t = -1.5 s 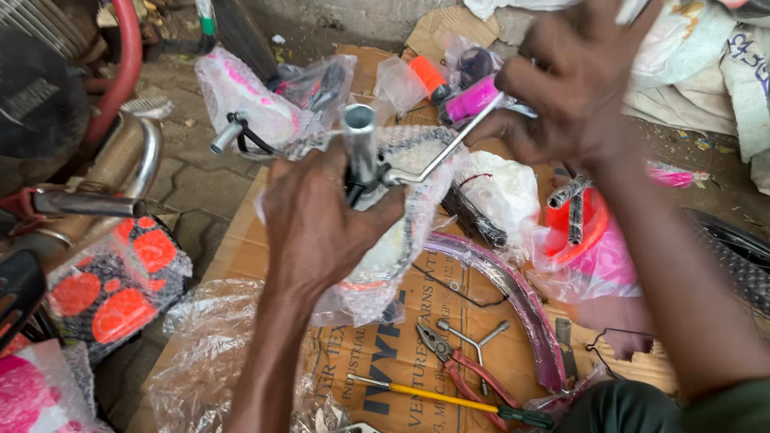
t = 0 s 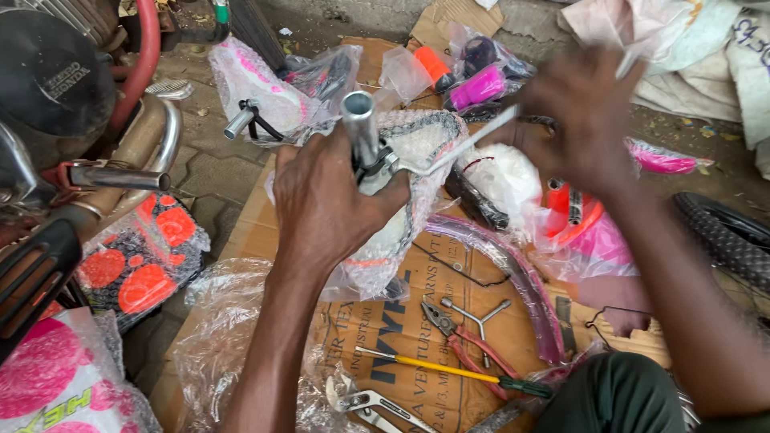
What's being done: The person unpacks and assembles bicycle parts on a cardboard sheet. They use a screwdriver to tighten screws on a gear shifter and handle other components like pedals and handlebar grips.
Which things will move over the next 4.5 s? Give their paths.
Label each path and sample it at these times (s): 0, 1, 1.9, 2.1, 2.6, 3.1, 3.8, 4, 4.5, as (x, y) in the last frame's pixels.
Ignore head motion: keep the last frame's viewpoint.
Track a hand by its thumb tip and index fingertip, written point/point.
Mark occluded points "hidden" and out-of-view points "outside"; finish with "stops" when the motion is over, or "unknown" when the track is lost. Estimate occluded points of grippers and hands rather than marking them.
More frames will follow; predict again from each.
bubble-wrapped orange and black saddle with seat post: (379, 198) (369, 196) (389, 186) (382, 181) (380, 166) (384, 182) (381, 190) (387, 190) (381, 179)
silver ring spanner: (472, 138) (445, 117) (490, 122) (457, 98) (455, 101) (452, 103) (451, 175) (463, 115) (432, 159)
left hand: (407, 184)/(359, 153) (389, 174)/(347, 138) (423, 169)/(377, 119) (418, 160)/(378, 127) (422, 157)/(379, 129) (411, 159)/(368, 126) (413, 179)/(364, 137) (413, 171)/(368, 134) (410, 168)/(370, 133)
right hand: (487, 137)/(510, 109) (476, 111)/(499, 75) (500, 126)/(531, 93) (510, 91)/(544, 42) (440, 193)/(446, 171) (517, 83)/(537, 51) (468, 165)/(479, 157) (516, 107)/(541, 71) (453, 140)/(464, 138)

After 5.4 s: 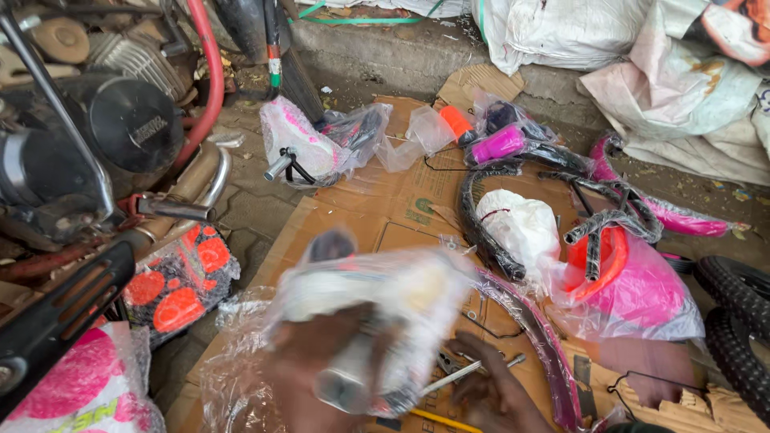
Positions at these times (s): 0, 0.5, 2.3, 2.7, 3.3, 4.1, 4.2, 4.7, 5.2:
bubble-wrapped orange and black saddle with seat post: (367, 319) (425, 235) (356, 124) stops
small empty clear plastic bag: (419, 136) (419, 136) (419, 126) (411, 117) (402, 223) hidden hidden hidden hidden
large crumpled clear plastic wrap: (241, 367) (241, 367) hidden hidden (347, 315) hidden hidden hidden hidden
white drawstring bag: (520, 229) (520, 229) (520, 229) (520, 229) (520, 229) (520, 229) (520, 229) (520, 229) (538, 176)
left hand: (388, 321)/(376, 301) (426, 313)/(421, 263) unknown
right hand: (463, 375)/(466, 343) (484, 291)/(485, 260) (410, 169)/(420, 152) (431, 154)/(433, 153) (478, 268)/(475, 253) (508, 328)/(500, 307) (492, 339)/(482, 321) (513, 253)/(534, 227) (563, 151)/(569, 145)

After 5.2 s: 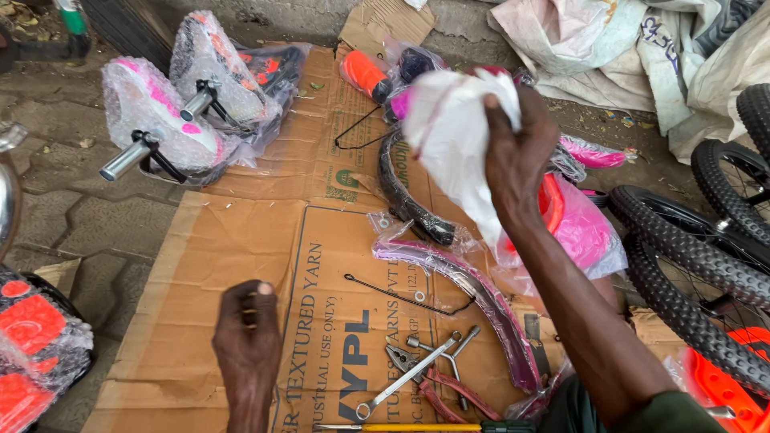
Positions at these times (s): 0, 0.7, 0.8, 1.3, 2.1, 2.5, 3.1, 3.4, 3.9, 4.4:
white drawstring bag: (460, 138) (247, 298) (247, 302) (205, 311) (174, 324) (182, 304) (187, 303) (198, 301) (190, 316) (166, 349)
plastic-wrapped pink mudguard: (479, 289) (479, 289) (485, 285) (400, 243) (343, 229) (321, 216) (382, 173) (404, 187) stops
plastic-wrapped black mudguard: (392, 180) (392, 180) (392, 180) (392, 180) (398, 170) (304, 171) (374, 139) (388, 150) stops
plastic-wrapped black handlebar: (563, 162) (563, 162) (563, 162) (563, 162) (563, 162) (563, 162) (563, 162) (550, 152) (543, 159) (539, 158)
left hand: (264, 289)/(259, 290) (305, 316)/(235, 269) (298, 317)/(230, 265) (164, 326)/(147, 317) (176, 312)/(144, 311) (176, 311)/(153, 314) (187, 299)/(167, 304) (196, 295)/(171, 298) (197, 312)/(160, 310) (216, 326)/(168, 307)
right hand: (487, 108)/(492, 100) (412, 270)/(409, 234) (444, 261)/(431, 226) (387, 203)/(368, 168) (411, 213)/(422, 191) (348, 242)/(347, 194) (391, 194)/(391, 171) (511, 157)/(557, 158) (507, 179)/(544, 160) (324, 290)/(316, 265)

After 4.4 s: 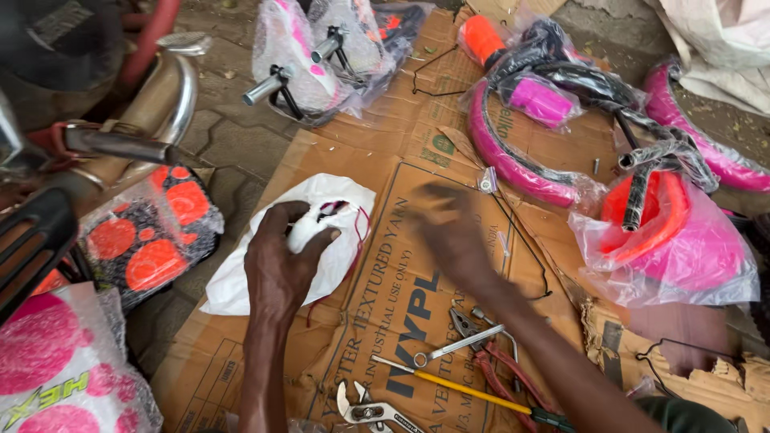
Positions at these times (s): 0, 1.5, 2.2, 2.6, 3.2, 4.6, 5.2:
white drawstring bag: (295, 241) (333, 234) (412, 270) (409, 272) (451, 180) (298, 167) (299, 184)
black foam pad with orange spots: hidden (384, 254) hidden hidden (462, 287) (462, 287) (385, 345)
left hand: (332, 234)/(302, 209) (258, 224)/(273, 239) (380, 247)/(346, 217) (367, 222)/(360, 232) (418, 106)/(416, 130) (236, 168)/(168, 191) (314, 250)/(263, 203)
right hand: (419, 230)/(418, 205) (395, 346)/(403, 301) (471, 299)/(433, 297) (452, 333)/(458, 300) (633, 140)/(612, 145) (466, 298)/(456, 281) (410, 359)/(408, 317)

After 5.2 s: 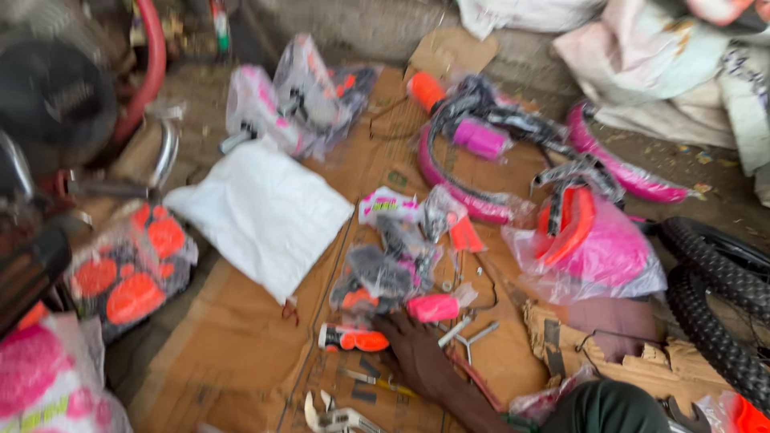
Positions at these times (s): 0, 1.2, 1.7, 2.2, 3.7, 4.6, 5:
black foam pad with orange spots: (355, 339) (460, 196) (434, 293) (523, 260) (612, 284) (627, 330) (627, 330)
clear plastic pedal bag: (379, 271) (413, 231) (315, 292) (309, 273) (320, 290) (345, 296) (330, 308)
left hand: (289, 256)/(246, 216) (333, 269)/(344, 274) (297, 290)/(292, 295) (295, 281)/(283, 277) (291, 291)/(298, 295) (329, 275)/(321, 281) (336, 284)/(335, 287)
right hand: (383, 359)/(378, 321) (426, 236)/(434, 232) (450, 312)/(450, 289) (506, 307)/(532, 274) (597, 314)/(624, 292) (384, 288)/(382, 272) (341, 294)/(341, 288)

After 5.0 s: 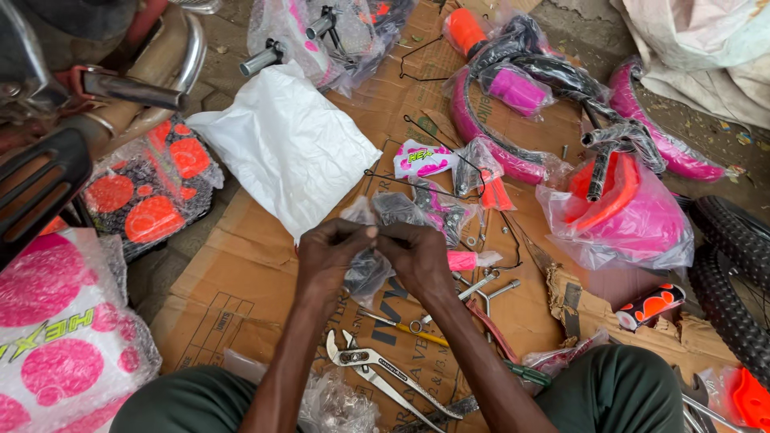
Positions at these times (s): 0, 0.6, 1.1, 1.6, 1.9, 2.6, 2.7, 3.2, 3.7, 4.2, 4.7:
clear plastic pedal bag: (365, 255) (396, 236) (386, 303) (400, 311) (396, 316) (286, 230) (289, 227) (304, 224) (320, 242) (303, 253) (284, 272)
black pedal: hidden hidden (359, 201) (359, 201) (359, 201) (359, 201) (359, 201) (344, 203) (541, 258) (597, 277) (597, 264)
black pedal: hidden hidden hidden hidden hidden (361, 172) (359, 179) (355, 185) (557, 237) (613, 263) (610, 252)
left hand: (373, 230)/(370, 233) (364, 240)/(367, 240) (352, 246)/(360, 262) (396, 278)/(388, 274) (389, 263)/(380, 278) (244, 237)/(240, 240) (250, 239)/(242, 239) (269, 238)/(258, 235) (279, 234)/(278, 228) (258, 237)/(263, 230) (304, 211)/(268, 196)
right hand: (376, 241)/(375, 236) (434, 222)/(434, 220) (402, 275)/(403, 262) (405, 316)/(416, 293) (398, 306)/(390, 271) (374, 163)/(377, 156) (350, 174)/(357, 166) (337, 221)/(345, 182) (548, 252)/(550, 229) (610, 274)/(637, 276) (472, 217)/(470, 194)

